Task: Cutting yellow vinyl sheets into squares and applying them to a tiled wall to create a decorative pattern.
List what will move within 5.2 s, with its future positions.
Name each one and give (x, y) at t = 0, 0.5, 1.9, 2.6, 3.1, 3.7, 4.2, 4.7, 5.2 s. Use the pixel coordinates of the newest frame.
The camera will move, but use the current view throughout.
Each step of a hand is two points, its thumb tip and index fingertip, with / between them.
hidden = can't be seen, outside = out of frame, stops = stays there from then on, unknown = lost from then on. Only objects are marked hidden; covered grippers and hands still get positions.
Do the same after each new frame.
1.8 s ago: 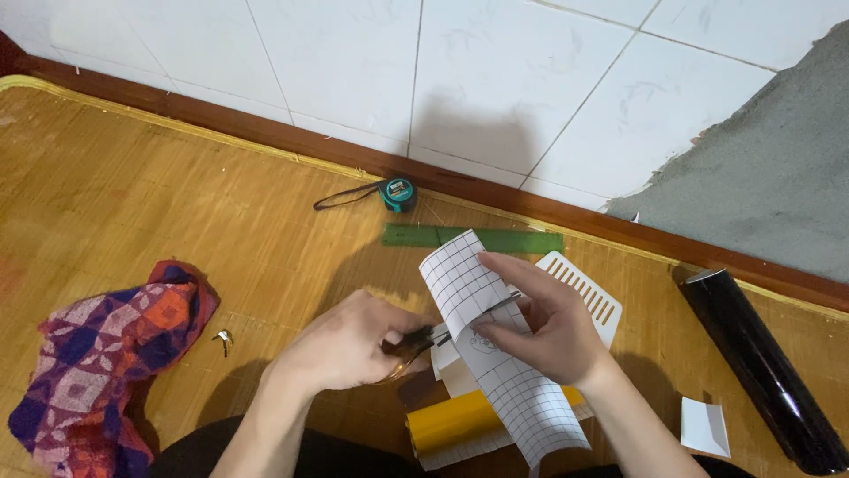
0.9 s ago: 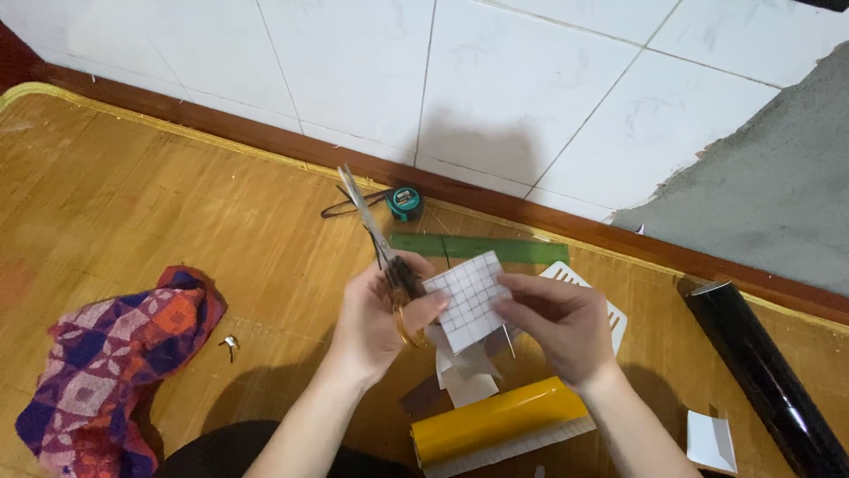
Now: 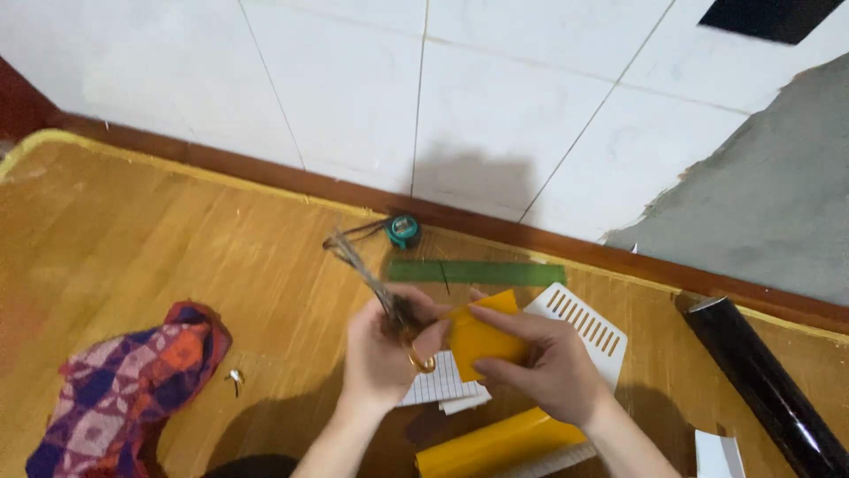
scissors: (387, 301) (412, 303) (531, 395) (531, 380) hidden hidden hidden hidden hidden
small yellow vinyl square: (484, 335) (535, 344) (587, 391) (585, 387) (677, 313) outside hidden hidden hidden
left hand: (443, 336)/(428, 309) (472, 339)/(453, 316) (552, 452)/(543, 370) (553, 442)/(544, 376) unknown
right hand: (483, 372)/(475, 317) (557, 341)/(568, 272) (565, 372)/(602, 355) (565, 365)/(600, 347) (703, 250)/(679, 232) outside unknown

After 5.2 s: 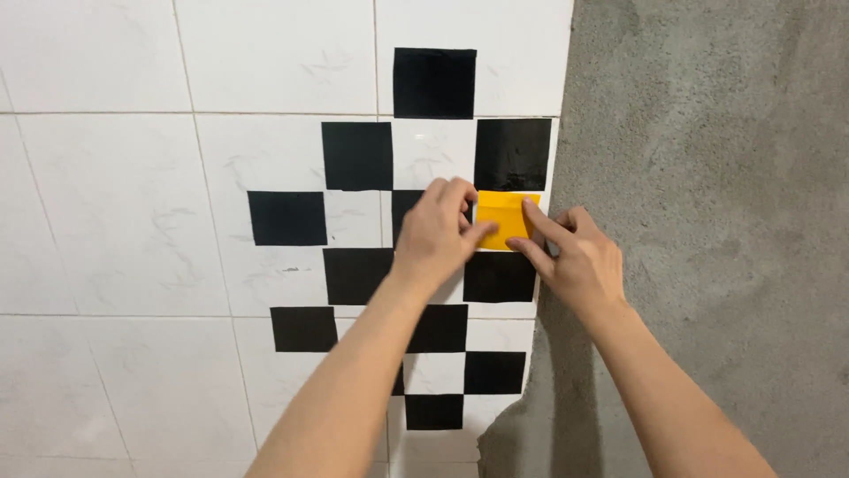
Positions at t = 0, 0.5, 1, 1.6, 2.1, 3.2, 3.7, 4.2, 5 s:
small yellow vinyl square: (507, 220) (494, 195) (448, 168) (416, 397) (506, 320) outside stops
yellow vinyl strip with grid backing: outside outside outside outside outside outside outside outside (474, 337)
left hand: (495, 228)/(472, 202) (479, 197)/(464, 186) (445, 172)/(415, 171) (413, 400)/(399, 396) (494, 327)/(476, 328) outside outside outside (455, 348)/(439, 366)
right hand: (516, 240)/(525, 206) (516, 218)/(527, 180) (468, 224)/(470, 173) (501, 389)/(522, 334) (497, 395)/(539, 337) outside outside outside (464, 404)/(461, 361)

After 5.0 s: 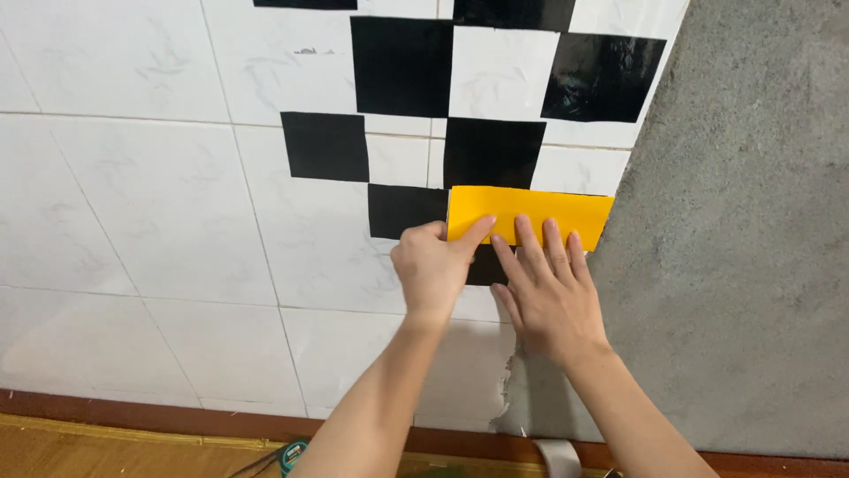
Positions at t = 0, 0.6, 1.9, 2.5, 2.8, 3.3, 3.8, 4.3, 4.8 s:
yellow vinyl strip with grid backing: (528, 218) (436, 388) (382, 466) (347, 477) outside outside outside outside outside
left hand: (491, 225)/(468, 246) (391, 386)/(402, 370) outside outside outside outside outside outside outside
right hand: (496, 290)/(497, 240) (597, 347)/(506, 339) (431, 441)/(427, 404) (398, 450)/(396, 417) (393, 456)/(392, 425) (391, 456)/(389, 427) (391, 456)/(390, 425) (377, 469)/(382, 430) (370, 477)/(373, 436)

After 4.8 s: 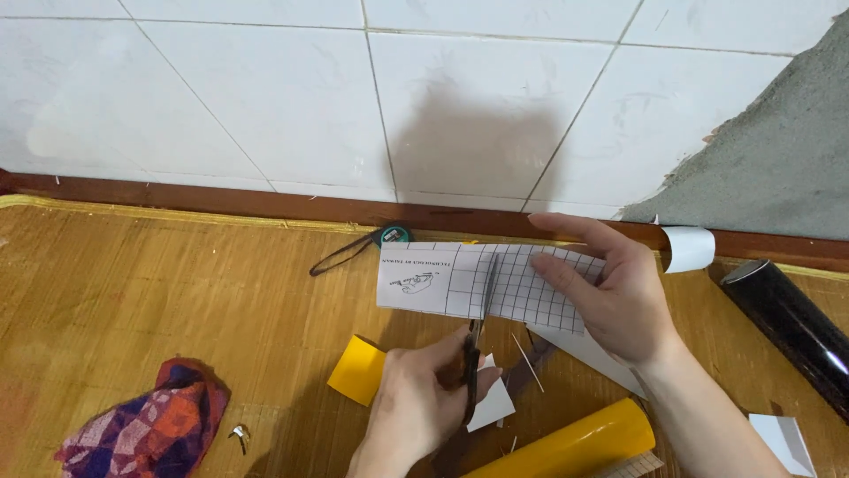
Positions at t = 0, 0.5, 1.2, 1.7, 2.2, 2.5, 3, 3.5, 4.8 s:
scissors: (476, 332) (472, 332) (468, 330) (455, 314) (351, 288) (379, 294) (375, 281) (361, 308) (365, 329)
yellow vinyl strip with grid backing: (494, 283) (495, 288) (518, 299) (517, 309) (518, 341) (516, 345) (516, 345) (523, 341) (529, 299)
yellow vinyl square with logo backing: hidden hidden (418, 302) (406, 309) (367, 289) (391, 289) (449, 300) (453, 319) (498, 400)
left hand: (492, 379)/(476, 365) (489, 370)/(474, 362) (481, 358)/(468, 345) (476, 353)/(459, 310) (361, 322)/(342, 291) (389, 321)/(369, 297) (395, 314)/(388, 295) (376, 338)/(374, 345) (494, 402)/(488, 362)
right hand: (541, 267)/(537, 222) (530, 271)/(526, 223) (513, 281)/(506, 238) (512, 292)/(496, 260) (528, 337)/(507, 301) (503, 332)/(495, 294) (477, 325)/(482, 277) (510, 328)/(527, 331) (505, 275)/(502, 264)

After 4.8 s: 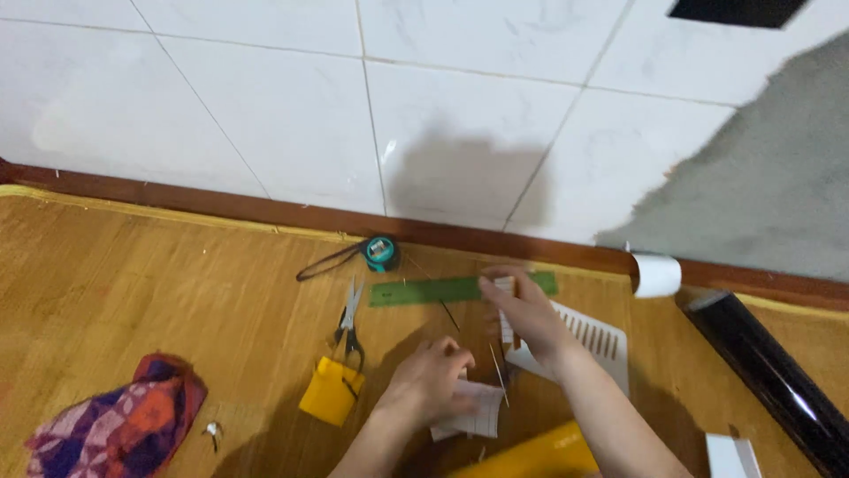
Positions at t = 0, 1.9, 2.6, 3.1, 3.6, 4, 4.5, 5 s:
yellow vinyl strip with grid backing: (505, 308) (571, 352) (538, 349) (550, 357) (514, 327) (462, 364) (506, 354) (528, 344)
yellow vinyl square with logo backing: (474, 405) (569, 347) (537, 345) (548, 354) (513, 326) hidden hidden hidden
right hand: (485, 285)/(483, 275) (595, 310)/(578, 252) (540, 323)/(563, 249) (540, 328)/(504, 275) (510, 332)/(504, 282) (462, 380)/(456, 316) (516, 362)/(506, 329) (526, 346)/(554, 307)

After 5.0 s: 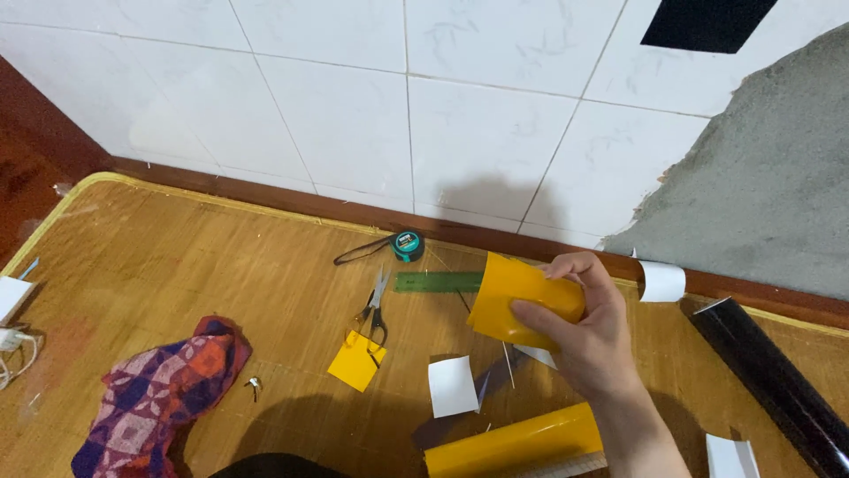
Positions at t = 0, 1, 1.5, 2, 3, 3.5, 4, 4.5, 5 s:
scissors: (374, 308) (374, 308) (374, 308) (374, 308) (374, 290) (395, 302) (498, 352) (501, 334) (502, 330)
yellow vinyl strip with grid backing: (523, 303) (491, 317) (489, 303) (522, 297) (588, 285) (605, 279) (580, 285) stops
left hand: (456, 322)/(445, 269) (455, 325)/(453, 314) (448, 306)/(443, 309) (486, 340)/(481, 331) (373, 326)/(372, 310) (393, 327)/(376, 299) (486, 399)/(498, 344) (490, 391)/(508, 332) (488, 382)/(496, 324)
right hand: (523, 311)/(550, 280) (506, 334)/(493, 325) (527, 305)/(524, 278) (516, 310)/(515, 280) (586, 285)/(592, 254) (606, 278)/(614, 249) (578, 286)/(586, 254) (569, 291)/(576, 260) (569, 295)/(577, 262)

